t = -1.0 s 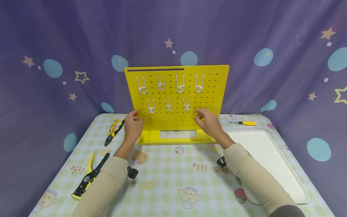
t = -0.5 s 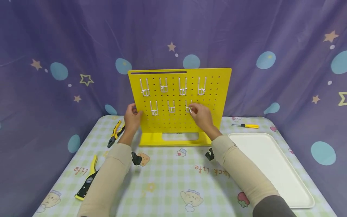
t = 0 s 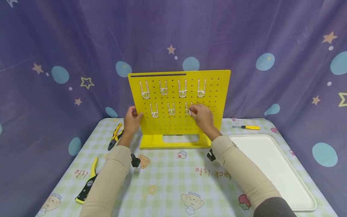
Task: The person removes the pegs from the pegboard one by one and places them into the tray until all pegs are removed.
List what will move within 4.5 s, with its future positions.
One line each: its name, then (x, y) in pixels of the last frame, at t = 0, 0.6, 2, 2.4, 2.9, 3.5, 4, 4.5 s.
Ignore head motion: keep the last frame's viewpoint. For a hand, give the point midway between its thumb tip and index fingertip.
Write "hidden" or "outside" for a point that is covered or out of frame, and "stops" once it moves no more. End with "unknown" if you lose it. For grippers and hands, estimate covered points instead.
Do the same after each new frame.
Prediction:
white wire peg hook: (189, 109) (191, 109) (236, 143) (239, 144) stops
right hand: (185, 110) (187, 111) (233, 142) (235, 144) (238, 137) (203, 119) (176, 113) (167, 111)

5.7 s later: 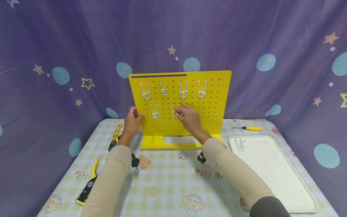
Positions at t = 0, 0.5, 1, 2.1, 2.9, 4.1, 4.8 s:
white wire peg hook: (175, 111) (198, 116) (224, 121) (251, 144) (251, 144) hidden (250, 144)
right hand: (172, 112) (193, 117) (219, 122) (247, 143) (249, 142) (206, 120) (169, 117)

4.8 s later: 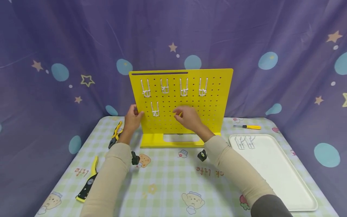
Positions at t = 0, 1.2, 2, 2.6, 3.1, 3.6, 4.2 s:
white wire peg hook: (155, 110) (155, 110) (155, 111) (154, 110) (154, 110) (153, 111) (171, 114)
right hand: (170, 115) (151, 114) (150, 111) (150, 111) (150, 112) (150, 113) (167, 116)

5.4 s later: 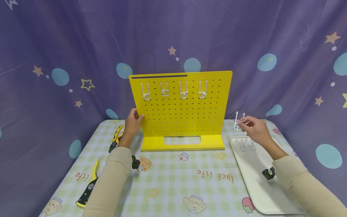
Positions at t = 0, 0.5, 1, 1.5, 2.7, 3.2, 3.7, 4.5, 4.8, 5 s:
white wire peg hook: (239, 122) (260, 125) (265, 140) (263, 145) stops
right hand: (234, 123) (255, 127) (259, 141) (259, 146) (266, 132) (243, 114) (215, 100) (198, 93) stops

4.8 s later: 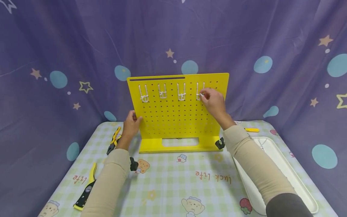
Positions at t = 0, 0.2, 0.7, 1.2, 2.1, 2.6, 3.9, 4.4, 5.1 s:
white wire peg hook: (200, 93) (200, 93) (202, 94) (217, 107) (238, 143) (244, 160) (244, 166) stops
right hand: (196, 94) (196, 94) (198, 96) (213, 109) (235, 146) (240, 159) (245, 158) (236, 133) (203, 106)

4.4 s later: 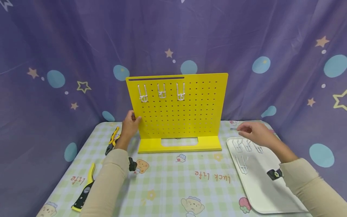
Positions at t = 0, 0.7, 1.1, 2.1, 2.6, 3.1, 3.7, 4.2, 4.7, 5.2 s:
white wire peg hook: (181, 93) (181, 93) (181, 93) (181, 93) (180, 93) (181, 92) (201, 102) (228, 120) (246, 136) (255, 153)
right hand: (235, 133) (202, 106) (184, 99) (175, 95) (176, 94) (176, 94) (196, 103) (225, 121) (243, 138) (250, 155)

